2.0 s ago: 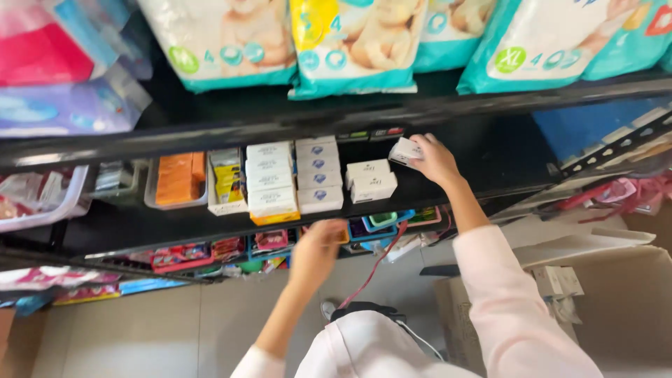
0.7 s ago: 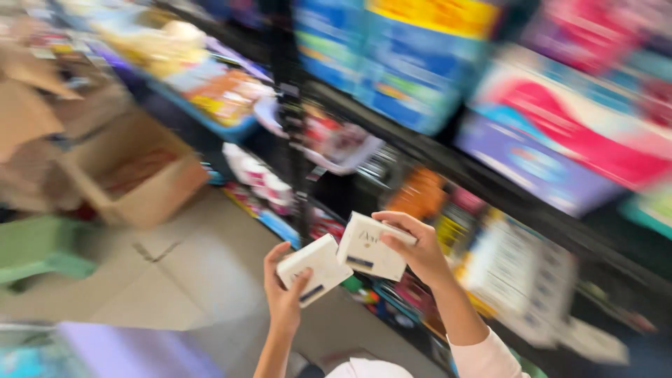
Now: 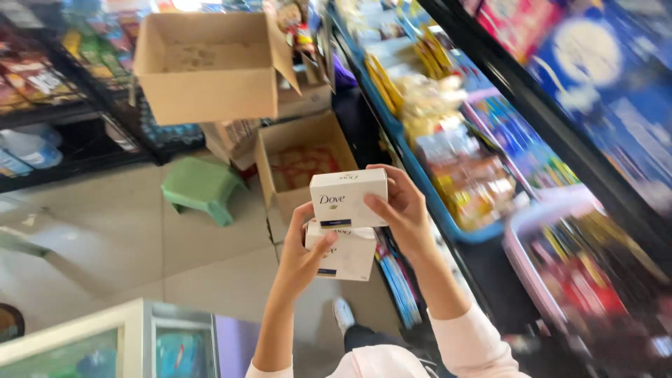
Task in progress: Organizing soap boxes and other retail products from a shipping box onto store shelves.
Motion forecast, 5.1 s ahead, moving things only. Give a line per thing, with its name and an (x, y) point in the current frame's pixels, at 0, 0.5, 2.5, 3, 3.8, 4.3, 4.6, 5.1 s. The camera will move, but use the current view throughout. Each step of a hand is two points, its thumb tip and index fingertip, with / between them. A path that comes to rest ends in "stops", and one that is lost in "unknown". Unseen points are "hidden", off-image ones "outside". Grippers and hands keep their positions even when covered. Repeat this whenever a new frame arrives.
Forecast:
white Dove soap box: (349, 198) (211, 77) outside outside outside outside outside outside
white Dove soap box: (341, 252) (217, 108) outside outside outside outside outside outside
left hand: (335, 232)/(322, 205) (198, 98)/(198, 97) outside outside outside outside outside outside
right hand: (367, 202)/(372, 171) (220, 62)/(218, 50) unknown

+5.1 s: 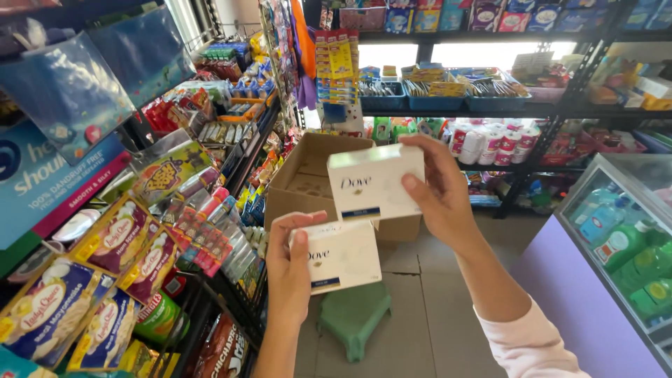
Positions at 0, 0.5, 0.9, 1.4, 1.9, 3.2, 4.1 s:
white Dove soap box: (376, 183) (446, 203) (502, 190) (518, 139) (550, 111) outside outside
white Dove soap box: (335, 256) (403, 244) (458, 192) (481, 133) (508, 106) outside outside
left hand: (303, 229)/(310, 222) (384, 221)/(386, 223) (455, 181)/(447, 179) (479, 125)/(475, 126) (505, 99)/(504, 101) outside outside
right hand: (405, 179)/(408, 142) (469, 190)/(468, 173) (524, 176)/(522, 164) (536, 120)/(535, 116) (565, 96)/(569, 91) outside outside

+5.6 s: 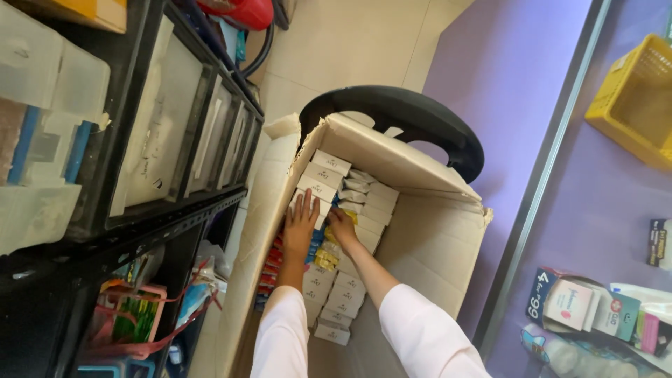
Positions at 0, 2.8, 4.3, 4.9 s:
white Dove soap box: (311, 208) (316, 192) stops
left hand: (308, 216)/(316, 196) outside outside outside

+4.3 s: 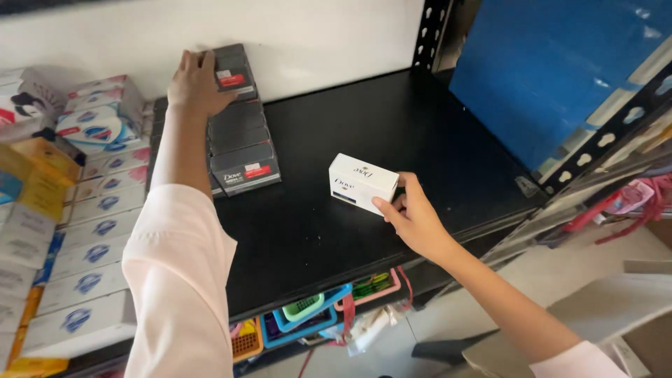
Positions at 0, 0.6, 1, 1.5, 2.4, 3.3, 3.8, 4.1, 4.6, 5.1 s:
white Dove soap box: (363, 184) (419, 182) (658, 280) outside outside hidden hidden hidden hidden hidden
pair of dark gray Dove Men soap boxes: (229, 71) (274, 83) (439, 217) (434, 217) (434, 217) (434, 217) (405, 222) (401, 225) (406, 214) (404, 216)
pair of dark gray Dove Men soap boxes: (244, 163) (244, 163) (244, 163) (244, 163) (244, 163) (244, 163) (244, 163) (252, 190) (248, 191) (245, 193)
left hand: (235, 96)/(209, 48) (291, 106)/(243, 89) (439, 254)/(425, 194) (636, 361)/(656, 309) outside (423, 337)/(435, 314) (301, 285)/(299, 254) (271, 208)/(257, 178) (285, 193)/(277, 158) (263, 216)/(240, 170)
right hand: (377, 203)/(390, 182) (438, 203)/(453, 186) outside outside outside (532, 309)/(564, 281) (409, 252)/(415, 189) (413, 253)/(408, 193) (421, 245)/(411, 181) (411, 257)/(413, 192)

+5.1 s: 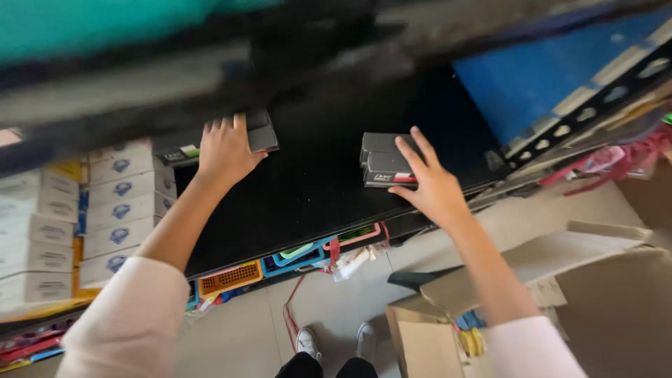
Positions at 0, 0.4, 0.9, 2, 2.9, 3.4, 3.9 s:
pair of dark gray Dove Men soap boxes: (391, 160) (396, 175) (424, 181) (424, 173) (421, 170) (421, 170) (433, 175)
pair of dark gray Dove Men soap boxes: (250, 132) (304, 203) (370, 183) (354, 176) stops
pair of dark gray Dove Men soap boxes: hidden (241, 120) (241, 120) (287, 176) (286, 186) (286, 189) (287, 183)
pair of dark gray Dove Men soap boxes: hidden (230, 75) (230, 75) (230, 75) (230, 75) (230, 75) (228, 59)
left hand: (267, 154)/(245, 111) (312, 231)/(292, 181) (377, 216)/(362, 157) (285, 190)/(272, 143) (275, 183)/(285, 151) (264, 162)/(276, 151) (238, 82)/(220, 29)
right hand: (394, 194)/(400, 139) (401, 205)/(406, 151) (433, 203)/(421, 159) (434, 196)/(424, 149) (431, 193)/(421, 148) (430, 193)/(422, 147) (441, 197)/(433, 151)

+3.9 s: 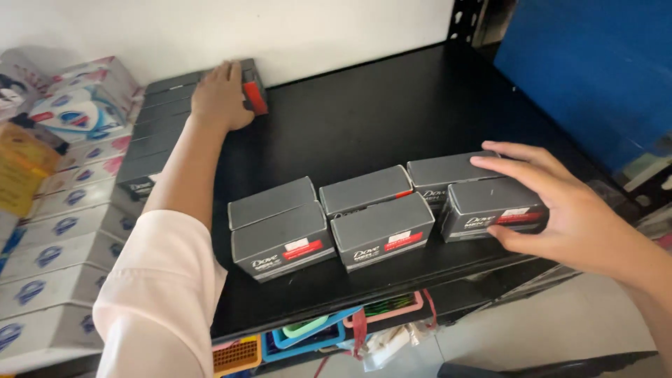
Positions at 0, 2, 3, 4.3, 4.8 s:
pair of dark gray Dove Men soap boxes: (480, 195) (379, 74) (501, 144) outside outside
pair of dark gray Dove Men soap boxes: (239, 88) (191, 236) stops

